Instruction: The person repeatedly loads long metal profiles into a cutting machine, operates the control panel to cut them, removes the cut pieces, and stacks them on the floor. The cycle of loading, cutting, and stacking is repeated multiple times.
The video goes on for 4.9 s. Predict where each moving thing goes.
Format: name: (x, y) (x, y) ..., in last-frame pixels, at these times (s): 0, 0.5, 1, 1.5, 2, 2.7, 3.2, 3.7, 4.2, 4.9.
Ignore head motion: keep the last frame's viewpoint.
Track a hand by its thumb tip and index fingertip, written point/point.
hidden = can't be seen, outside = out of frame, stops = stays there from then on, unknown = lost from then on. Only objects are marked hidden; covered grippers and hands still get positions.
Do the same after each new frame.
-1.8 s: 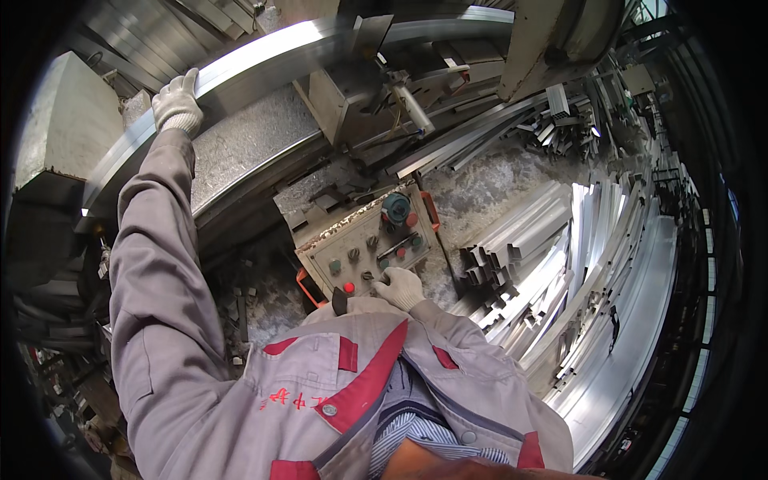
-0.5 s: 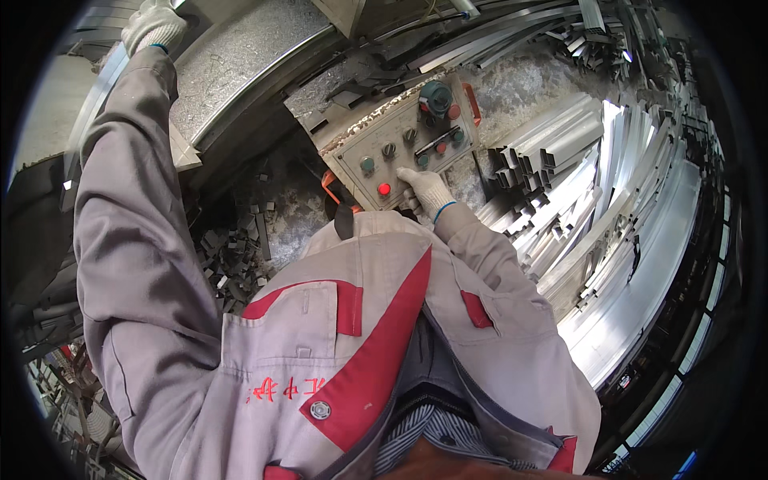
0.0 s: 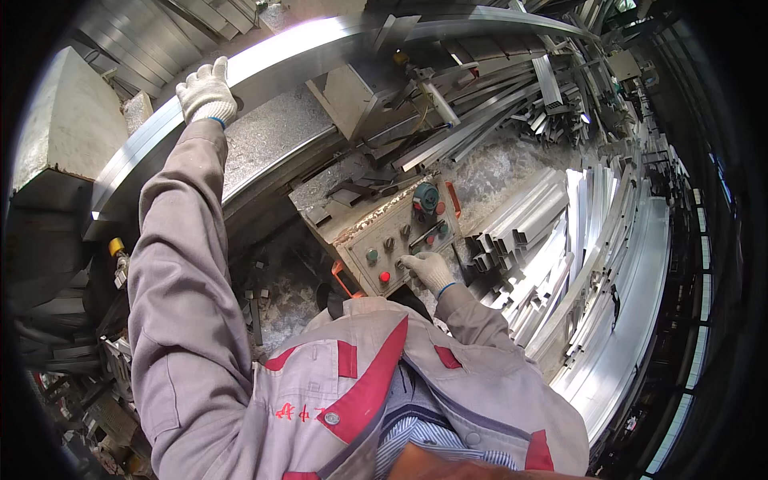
short bundle of aluminium profiles: (235, 84) (235, 84) (235, 84) (235, 84) (235, 84) (235, 84) (235, 84) (235, 84) (235, 84) (239, 113)
small flat aluminium spacer block: (396, 31) (396, 31) (390, 39) outside outside hidden hidden hidden hidden hidden
small flat aluminium spacer block: hidden hidden hidden hidden hidden (99, 229) (109, 209) (27, 288) hidden hidden
left hand: (228, 98)/(220, 59) (223, 105)/(218, 68) (217, 104)/(218, 72) (214, 109)/(214, 73) (213, 112)/(213, 77) (226, 131)/(204, 96) (114, 207)/(96, 205) unknown
right hand: (402, 256)/(406, 267) (413, 67)/(421, 28) (415, 29)/(403, 24) outside outside (276, 88)/(249, 46) (283, 85)/(256, 40) (287, 82)/(256, 40) (286, 79)/(283, 31) (258, 109)/(238, 103)

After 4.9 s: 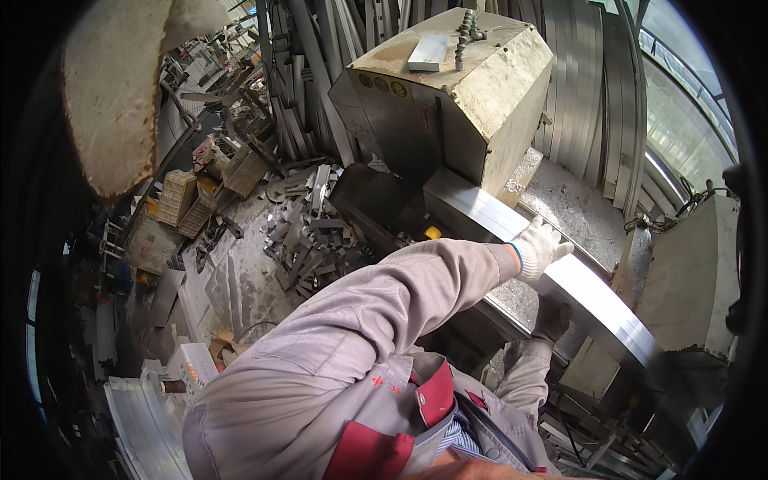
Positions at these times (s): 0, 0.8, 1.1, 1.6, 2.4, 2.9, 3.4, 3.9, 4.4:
short bundle of aluminium profiles: (558, 274) (445, 258) (329, 268) (207, 247) (173, 250) (154, 248) (144, 246) (133, 252) (129, 263)
left hand: (535, 277)/(566, 246) (333, 336)/(310, 305) (246, 353)/(219, 318) (187, 300)/(165, 290) (167, 262)/(180, 267) (148, 251)/(161, 254) (146, 243)/(155, 245) (138, 246)/(147, 250) (133, 254)/(144, 263)
right hand: (570, 307)/(569, 284) (438, 311)/(427, 259) (266, 329)/(268, 279) (183, 290)/(190, 258) (162, 254)/(167, 244) (153, 249)/(159, 237) (144, 234)/(151, 232) (134, 237)/(141, 237) (134, 249)/(141, 250)

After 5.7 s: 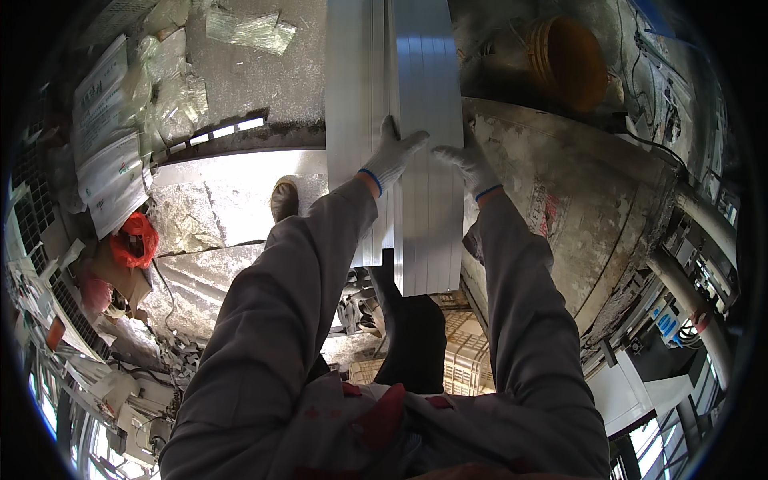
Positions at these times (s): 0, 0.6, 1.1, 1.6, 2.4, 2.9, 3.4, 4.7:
short bundle of aluminium profiles: (428, 132) (414, 138) (407, 135) (387, 117) (387, 117) (387, 117) (387, 117) hidden
left hand: (427, 133)/(403, 119) (353, 143)/(324, 128) (357, 147)/(339, 139) (346, 170)/(314, 164) (59, 409)/(36, 344) unknown
right hand: (433, 148)/(442, 115) (423, 156)/(423, 151) (409, 170)/(412, 163) (418, 177)/(443, 156) (426, 344)/(451, 286) (425, 309)/(429, 248) (291, 342)/(265, 272) (158, 325)/(158, 311)

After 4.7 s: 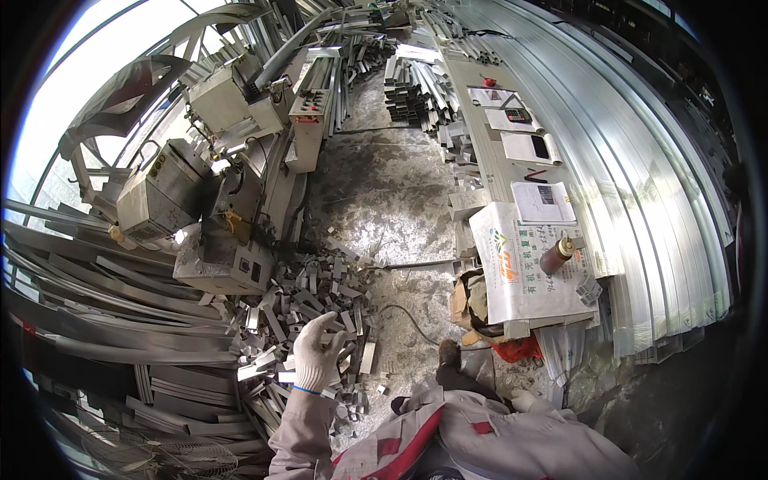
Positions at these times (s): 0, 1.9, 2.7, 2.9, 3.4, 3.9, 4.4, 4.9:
long bundle of aluminium profiles: (294, 43) (294, 43) (294, 43) (294, 43) (261, 64) stops
left hand: (341, 339)/(332, 322) (308, 167)/(307, 169) (269, 113)/(272, 117) (259, 104)/(262, 109) (253, 93)/(255, 97) (252, 91)/(253, 95) (259, 89)/(257, 97) (251, 91)/(256, 97)
right hand: (503, 405)/(507, 401) (370, 110)/(372, 106) (283, 86)/(281, 80) (280, 93)/(283, 88) stops

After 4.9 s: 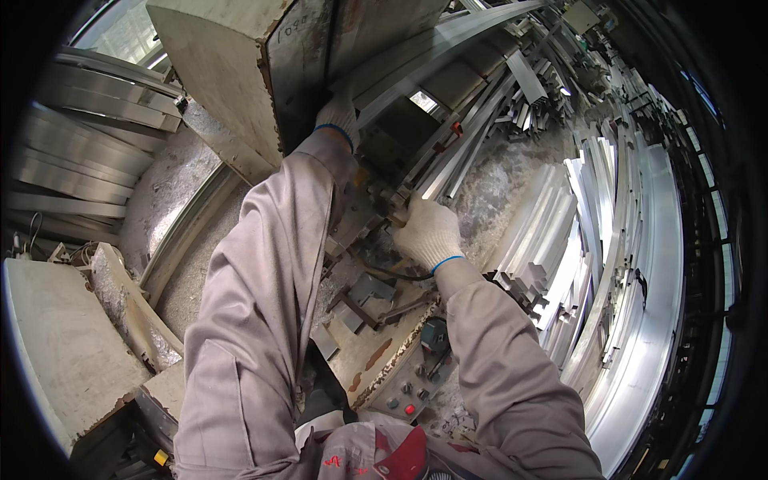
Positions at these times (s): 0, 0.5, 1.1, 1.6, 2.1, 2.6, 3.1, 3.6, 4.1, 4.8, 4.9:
long bundle of aluminium profiles: (462, 32) (465, 28) (412, 52) (285, 180) (275, 193) (303, 158) (267, 195) (252, 212) (210, 250) (203, 256) (204, 257)
left hand: (339, 78)/(342, 95) (334, 78)/(340, 95) (198, 218)/(219, 221) (140, 386)/(154, 370) (134, 405)/(152, 396) (116, 413)/(134, 412) (203, 372)/(207, 325) (179, 391)/(177, 344) (155, 406)/(146, 357) (164, 400)/(160, 352) (164, 394)/(166, 347)
right hand: (406, 230)/(416, 209) (405, 226)/(416, 206) (408, 213)/(424, 195) (408, 205)/(434, 167) (246, 278)/(171, 257) (245, 281)/(194, 261) (249, 278)/(203, 254) (235, 291)/(186, 269) (196, 319)/(154, 300) (188, 327)/(151, 307) (188, 327)/(150, 308)

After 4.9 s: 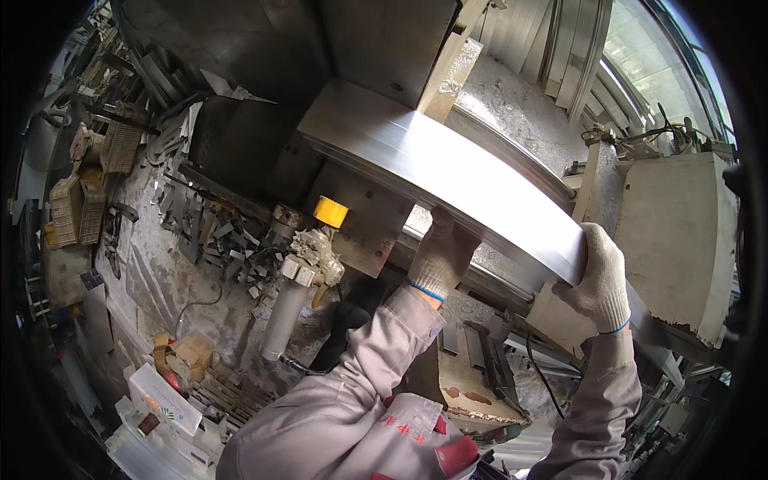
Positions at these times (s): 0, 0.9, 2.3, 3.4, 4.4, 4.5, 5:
long bundle of aluminium profiles: (576, 258) (579, 257) (611, 297) (606, 304) stops
small flat aluminium spacer block: hidden hidden hidden hidden (349, 172) (356, 178) (374, 165)
left hand: (428, 202)/(467, 191) (435, 209)/(479, 203) (501, 189)/(528, 158) unknown
right hand: (561, 280)/(578, 234) (563, 282)/(579, 240) (553, 256)/(577, 201) (547, 247)/(568, 199) (557, 243)/(571, 195) stops

